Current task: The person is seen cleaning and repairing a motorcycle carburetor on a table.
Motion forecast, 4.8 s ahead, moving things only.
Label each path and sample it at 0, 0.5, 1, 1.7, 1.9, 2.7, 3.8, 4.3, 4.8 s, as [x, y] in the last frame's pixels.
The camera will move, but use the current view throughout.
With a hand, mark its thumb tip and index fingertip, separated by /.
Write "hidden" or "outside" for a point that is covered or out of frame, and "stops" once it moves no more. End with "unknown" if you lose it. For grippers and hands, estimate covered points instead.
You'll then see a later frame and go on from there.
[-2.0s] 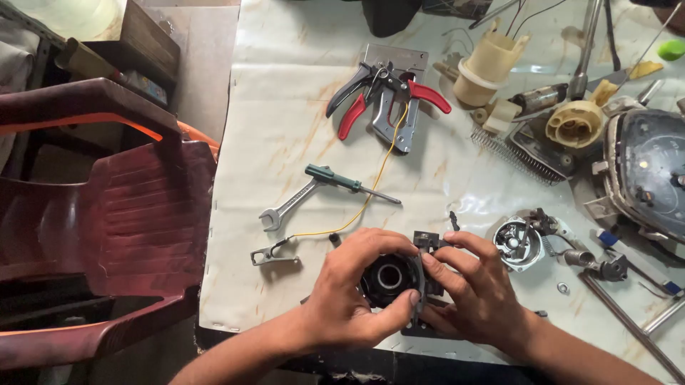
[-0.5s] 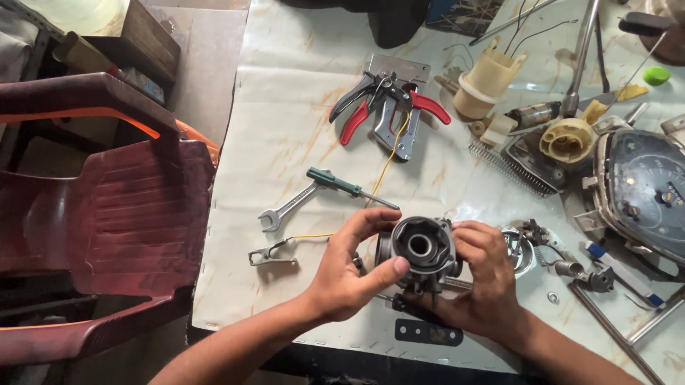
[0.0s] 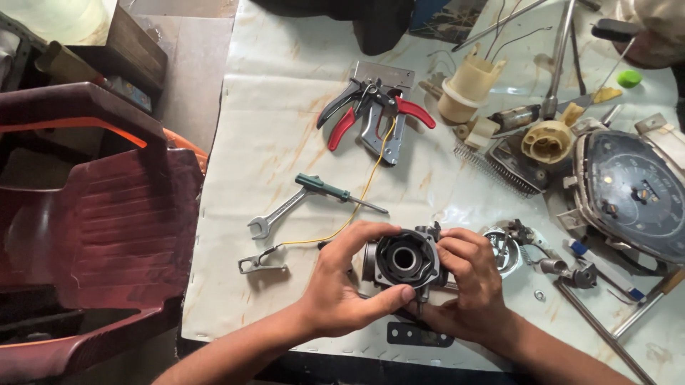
carburetor body: [407, 263] [397, 277] [403, 276] [411, 289] [411, 288] [419, 279] [418, 282] [411, 283] [402, 284]
long coil spring: [496, 171] [496, 171] [496, 171] [496, 171] [498, 176] [422, 271] [406, 273] [414, 281] [364, 282]
left hand: [407, 293]/[395, 229] [406, 314]/[395, 250] [378, 308]/[410, 239] [482, 167]/[484, 156] [483, 162]/[487, 151] [426, 282]/[426, 257] [413, 289]/[416, 267] [417, 301]/[421, 272] [402, 312]/[409, 237]
right hand: [401, 291]/[435, 249] [398, 315]/[431, 263] [411, 310]/[442, 259] [420, 312]/[444, 269] [420, 311]/[445, 267] [416, 306]/[451, 260] [410, 310]/[448, 264] [406, 311]/[444, 264] [402, 311]/[440, 266]

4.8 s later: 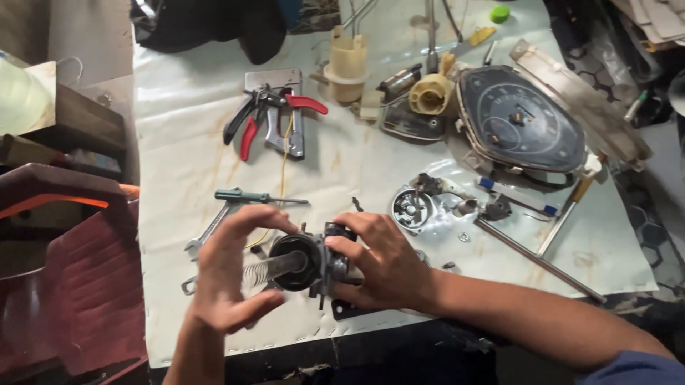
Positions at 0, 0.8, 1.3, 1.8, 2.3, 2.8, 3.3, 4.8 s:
long coil spring: [270, 268] [268, 285] [267, 299] [264, 295] [271, 281] [294, 249] [290, 237] [274, 248]
round metal carburetor cover: [412, 210] [409, 210] [399, 182] [407, 175] [296, 105] [211, 212] [199, 234] [240, 250]
bunch of small screws: [412, 210] [405, 210] [391, 186] [386, 199] stops
left hand: [287, 286]/[278, 217] [391, 192]/[385, 194] [380, 172]/[373, 168] [377, 186]/[382, 184] [267, 128]/[259, 126] [186, 223]/[211, 194] [193, 267]/[181, 210] [220, 299]/[230, 202]

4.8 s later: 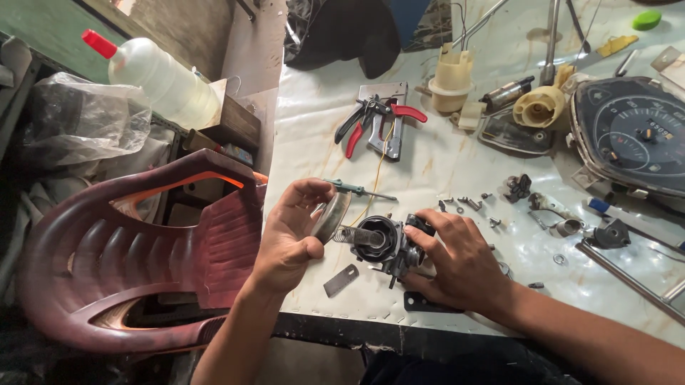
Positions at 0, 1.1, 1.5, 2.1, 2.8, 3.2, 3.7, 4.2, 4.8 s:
long coil spring: [355, 236] [370, 237] [371, 238] hidden hidden hidden hidden hidden hidden
round metal carburetor cover: [332, 215] [341, 224] [345, 223] [364, 231] [371, 237] [374, 240] [373, 237] [369, 231] [372, 237]
left hand: [312, 254]/[327, 186] [337, 262]/[338, 195] [360, 254]/[340, 195] [375, 261]/[350, 201] [385, 272]/[357, 209] [391, 272]/[361, 215] [377, 272]/[373, 215] [357, 259]/[375, 199] [354, 263]/[379, 201]

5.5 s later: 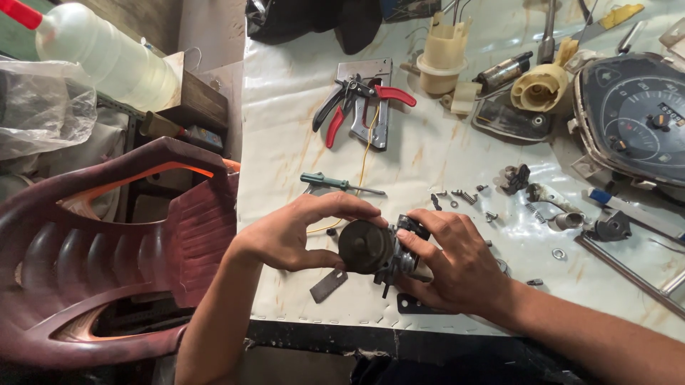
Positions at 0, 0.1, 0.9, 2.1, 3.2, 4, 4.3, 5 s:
carburetor body: [385, 252] [385, 253] [387, 254] [391, 255] [391, 256] [382, 268] stops
round metal carburetor cover: [364, 245] [364, 245] [364, 245] [364, 244] [374, 253] [368, 272] stops
left hand: [343, 273]/[375, 214] [343, 272]/[376, 215] [341, 271]/[386, 221] [338, 266]/[374, 247] [366, 280]/[387, 254] [334, 272]/[362, 213] [433, 197]/[440, 190] [457, 203]/[453, 199]
right hand: [391, 278]/[402, 233] [391, 279]/[404, 233] [393, 280]/[403, 231] [399, 284]/[405, 231] [393, 295]/[404, 249] [385, 305]/[378, 282] [390, 307]/[379, 291] [389, 299]/[381, 286]

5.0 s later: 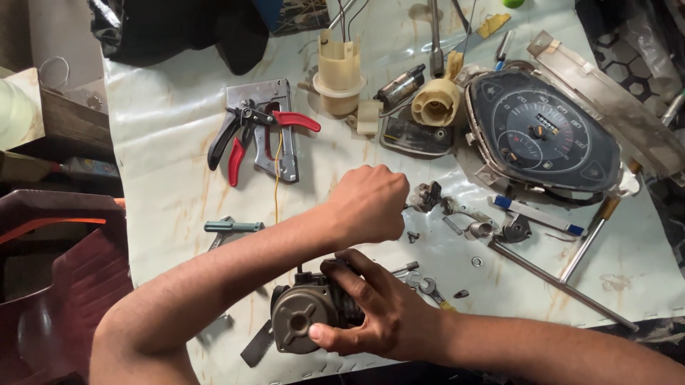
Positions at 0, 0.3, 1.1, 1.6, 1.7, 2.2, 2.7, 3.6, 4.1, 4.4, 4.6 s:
carburetor body: [316, 310] [317, 308] [325, 315] [319, 317] [317, 318] [313, 326] [318, 319] [316, 297] [313, 313] [321, 311] [319, 305]
round metal carburetor cover: [302, 319] [305, 314] [310, 320] [304, 324] [300, 324] [296, 331] [301, 326] [298, 298] [295, 321] [303, 312] [301, 306]
left hand: [383, 217]/[379, 213] [382, 222]/[382, 210] [299, 293]/[311, 279] [295, 286]/[318, 283] [293, 290]/[313, 287] [311, 296]/[317, 275] [315, 309]/[299, 293] [310, 273]/[302, 267] [390, 258]/[393, 248] [406, 237]/[400, 238] [408, 237]/[402, 236]
right hand: [327, 340]/[313, 341] [332, 330]/[312, 331] [338, 325]/[320, 323] [331, 326]/[309, 328] [330, 329]/[304, 328] [320, 348]/[297, 344] [332, 339]/[303, 341] [334, 322]/[305, 308] [324, 335]/[304, 348] [328, 332]/[309, 330] [326, 323]/[308, 318]

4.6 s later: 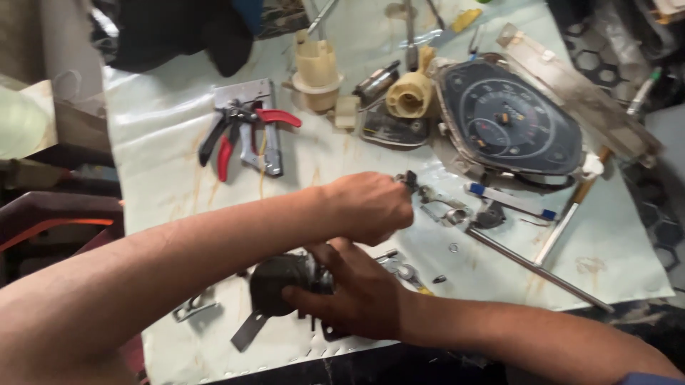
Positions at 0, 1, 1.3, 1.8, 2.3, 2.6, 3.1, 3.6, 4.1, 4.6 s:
round metal carburetor cover: [277, 286] [298, 275] stops
left hand: [387, 223]/[382, 222] [268, 315]/[261, 303] [260, 309]/[254, 301] [276, 316]/[262, 304] [261, 308]/[247, 300] [260, 309]/[247, 299] [265, 306]/[251, 300] [263, 316]/[240, 298] [270, 308]/[258, 298] [219, 208]/[225, 226]
right hand: [304, 303]/[283, 295] [315, 315]/[293, 285] [319, 311]/[294, 287] stops

